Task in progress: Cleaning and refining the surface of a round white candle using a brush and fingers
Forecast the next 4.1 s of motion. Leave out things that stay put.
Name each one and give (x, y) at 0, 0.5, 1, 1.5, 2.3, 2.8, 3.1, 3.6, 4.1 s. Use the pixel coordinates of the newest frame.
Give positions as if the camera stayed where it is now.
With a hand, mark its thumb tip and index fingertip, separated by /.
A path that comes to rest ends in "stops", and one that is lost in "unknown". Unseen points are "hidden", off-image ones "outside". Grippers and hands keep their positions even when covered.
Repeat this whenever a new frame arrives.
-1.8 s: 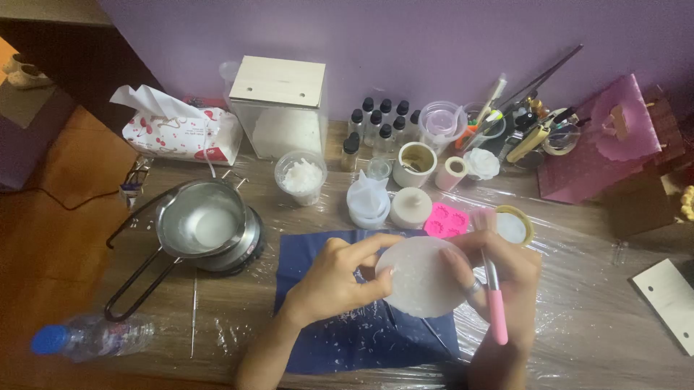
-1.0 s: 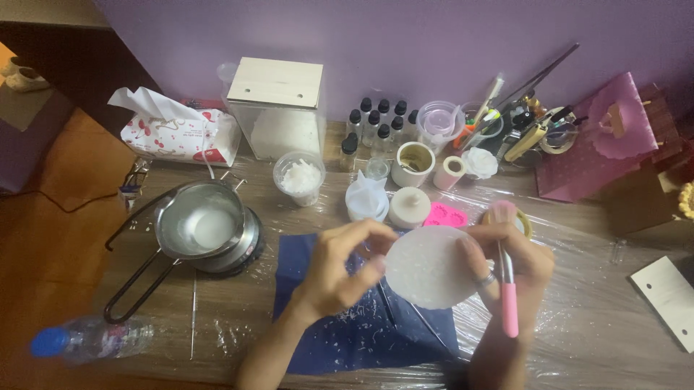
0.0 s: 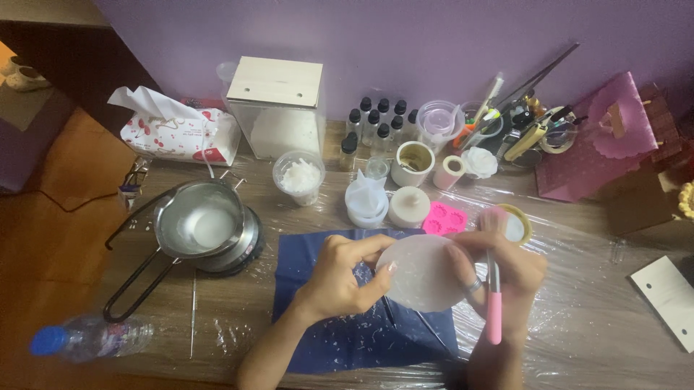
round white wax candle disc: (424, 273) (426, 272) (425, 274) (424, 279) (420, 281) (422, 279) (420, 276) (414, 258) (399, 241)
pink-handled brush: (494, 282) (498, 280) (497, 281) (495, 285) (488, 291) (492, 285) (487, 281) (478, 256) (460, 258)
left hand: (392, 269)/(401, 256) (389, 261)/(399, 227) (390, 272)/(408, 242) (393, 274)/(408, 260) (391, 272)/(399, 262) (391, 279)/(399, 263) (387, 270)/(399, 251) (365, 217)/(438, 210) (373, 217)/(418, 196)
right hand: (454, 246)/(452, 248) (461, 247)/(459, 247) (455, 247)/(456, 249) (451, 249)/(451, 250) (445, 254)/(445, 259) (445, 251)/(448, 251) (443, 247)/(445, 246) (437, 223)/(444, 216) (428, 234)/(436, 227)

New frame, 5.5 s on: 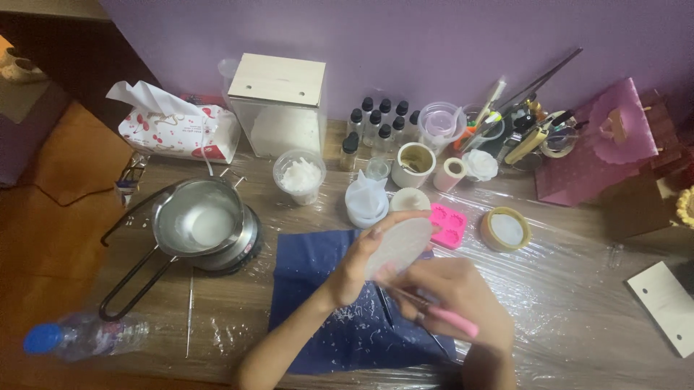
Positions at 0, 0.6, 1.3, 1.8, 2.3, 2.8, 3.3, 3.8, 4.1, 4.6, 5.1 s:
round white wax candle disc: (398, 248) (399, 250) (402, 251) (408, 256) (408, 256) (393, 247) (402, 254) (398, 253) (391, 247) (386, 247) (384, 244)
pink-handled brush: (426, 307) (431, 304) (449, 278) (456, 286) (451, 294) (438, 300) (414, 331) (443, 297) (464, 296) (460, 287) (456, 292)
left hand: (380, 233)/(425, 216) (383, 236)/(424, 220) (389, 239)/(437, 216) (396, 244)/(437, 227) (391, 240)/(438, 227) (373, 232)/(419, 211) (381, 240)/(428, 226) (376, 229)/(430, 223) (368, 229)/(422, 210) (356, 232)/(417, 211) (358, 233)/(414, 208)
right hand: (400, 297)/(399, 297) (407, 299)/(400, 296) (414, 251)/(425, 249) (430, 260)/(433, 249) (460, 296)/(437, 255) (414, 288)/(404, 278) (384, 318)/(375, 313) (413, 263)/(415, 263) (444, 249)/(428, 246) (424, 260)/(420, 256) (414, 279)/(416, 269)

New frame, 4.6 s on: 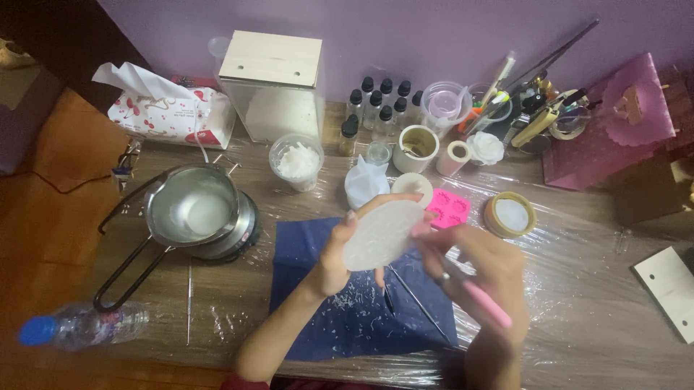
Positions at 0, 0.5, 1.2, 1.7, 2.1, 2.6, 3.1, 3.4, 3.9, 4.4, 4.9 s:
round white wax candle disc: (384, 235) (382, 232) (378, 232) (378, 232) (377, 233) (367, 220) (367, 215) (366, 227) (362, 229) (361, 237) (352, 240)
pink-handled brush: (461, 278) (456, 283) (504, 278) (474, 285) (459, 285) (457, 270) (443, 278) (443, 296) stops
thin metal carving tool: (419, 304) (419, 304) (419, 304) (419, 304) (419, 304) (419, 304) (419, 304) (404, 314) (424, 302) (395, 313) (403, 321)
left hand: (352, 221)/(418, 197) (354, 221)/(414, 194) (342, 214)/(404, 193) (346, 223)/(406, 197) (345, 228)/(405, 200) (328, 207)/(392, 186) (322, 209)/(355, 182) (325, 219)/(362, 190) (320, 229)/(374, 195) (315, 232)/(374, 218) (294, 240)/(360, 219)
right hand: (424, 248)/(420, 243) (414, 267)/(415, 257) (456, 235)/(460, 239) (417, 261)/(421, 256) (414, 263)/(416, 265) (441, 252)/(444, 258) (434, 310)/(428, 295) (415, 315)/(426, 311) (445, 314)/(446, 312) (413, 335)/(410, 326) outside

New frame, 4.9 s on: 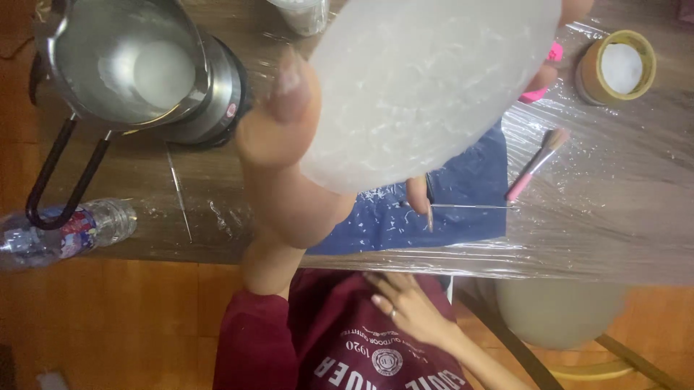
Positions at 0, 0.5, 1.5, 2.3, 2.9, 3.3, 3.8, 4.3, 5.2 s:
round white wax candle disc: (432, 76) (425, 73) (410, 84) (393, 92) (365, 72) (381, 93) (393, 79) (387, 15) (409, 64)
thin metal carving tool: (460, 206) (460, 206) (460, 206) (453, 245) outside hidden hidden hidden hidden
left hand: (296, 68)/(433, 33) (313, 61)/(446, 30) (345, 65)/(437, 15) (313, 59)/outside (267, 1)/outside (297, 50)/(417, 33) (285, 14)/outside outside outside
right hand: (374, 299)/(364, 274) (370, 287)/(364, 287) (381, 308)/(376, 306) (445, 239)/(445, 221) (549, 160)/(533, 129) outside outside (625, 82)/(570, 94) (443, 145)/(430, 142)

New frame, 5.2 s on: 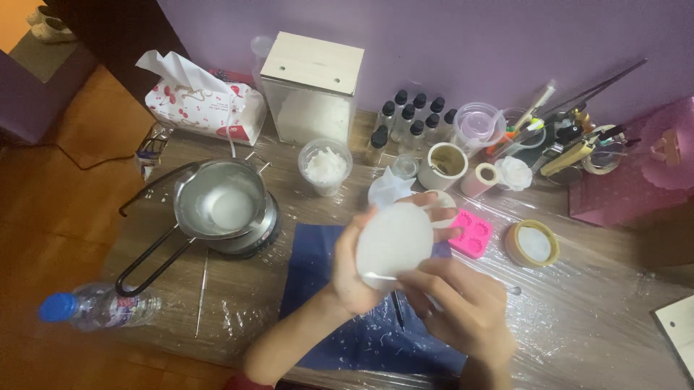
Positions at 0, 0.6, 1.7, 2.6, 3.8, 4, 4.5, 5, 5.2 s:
round white wax candle disc: (395, 245) (397, 256) (398, 259) (399, 264) (406, 269) (395, 251) (373, 225) (396, 240) (398, 230)
thin metal carving tool: (428, 284) (428, 283) (434, 280) (439, 276) (487, 271) (509, 289) (515, 285) (499, 273) (477, 265)
left hand: (376, 206)/(436, 198) (382, 220)/(425, 214) (377, 224)/(424, 222) (374, 229)/(416, 230) (377, 238)/(425, 224) (356, 219)/(419, 202) (341, 196)/(393, 173) (369, 214)/(420, 191) (374, 206)/(415, 188)
right hand: (409, 279)/(403, 277) (402, 288)/(401, 284) (396, 283)/(399, 277) (414, 276)/(399, 273) (429, 267)/(433, 266) (439, 277)/(446, 274) (470, 282)/(442, 260) (462, 270)/(449, 258) (441, 267)/(438, 253)

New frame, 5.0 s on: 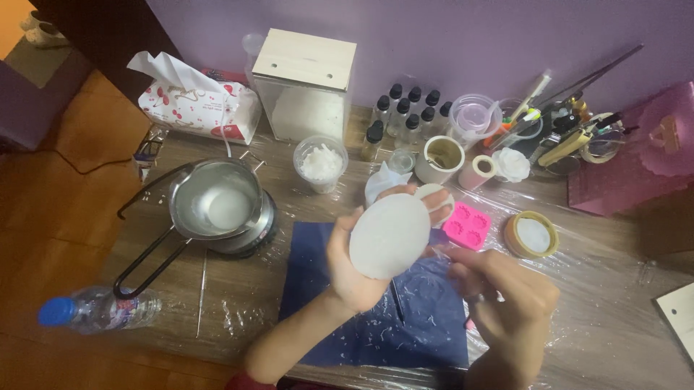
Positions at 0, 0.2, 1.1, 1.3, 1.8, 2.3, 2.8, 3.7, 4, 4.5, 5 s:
round white wax candle disc: (390, 236) (393, 227) (412, 232) (412, 236) (407, 240) (407, 239) (409, 242) (412, 244) (412, 244) (413, 241) (416, 238)
thin metal carving tool: (483, 268) (461, 260) (451, 260) (459, 258) (438, 282) (436, 282) (441, 280) (438, 284) stops
left hand: (363, 211)/(413, 187) (368, 203)/(409, 183) (407, 239)/(417, 191) (416, 233)/(418, 206) (416, 241)/(421, 211) (427, 261)/(416, 214) (406, 237)/(420, 213) (412, 247)/(416, 218) (415, 247)/(418, 221) (419, 259)/(418, 217) (417, 252)/(420, 222)
right hand: (456, 265)/(443, 253) (436, 262)/(433, 249) (440, 253)/(437, 248) (441, 253)/(458, 230) (418, 272)/(438, 225) (414, 271)/(433, 224) (419, 266)/(432, 225) (419, 276)/(430, 229) (424, 272)/(429, 234) (417, 281)/(427, 231) (419, 278)/(427, 234)

